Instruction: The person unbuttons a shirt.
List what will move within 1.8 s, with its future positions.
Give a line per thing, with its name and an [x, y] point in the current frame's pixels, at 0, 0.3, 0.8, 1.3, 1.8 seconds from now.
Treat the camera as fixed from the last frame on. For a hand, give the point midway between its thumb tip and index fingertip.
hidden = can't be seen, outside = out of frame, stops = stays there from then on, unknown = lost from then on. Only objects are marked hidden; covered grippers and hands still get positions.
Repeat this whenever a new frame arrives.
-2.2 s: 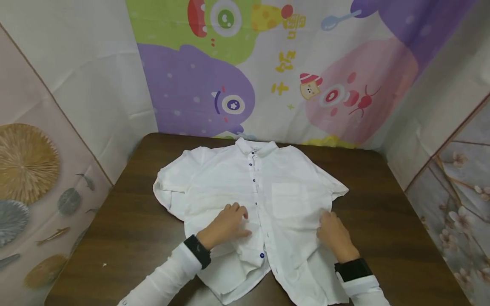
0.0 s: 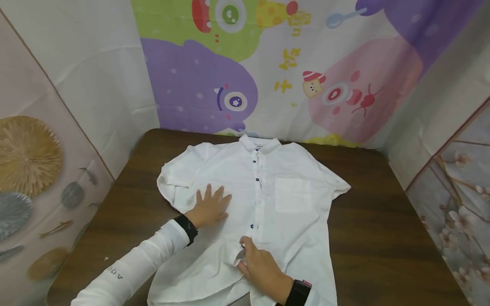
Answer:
left hand: [228, 203] [225, 193] [197, 183] [192, 183] [215, 208]
right hand: [235, 247] [225, 259] [296, 203] [315, 202] [306, 213]

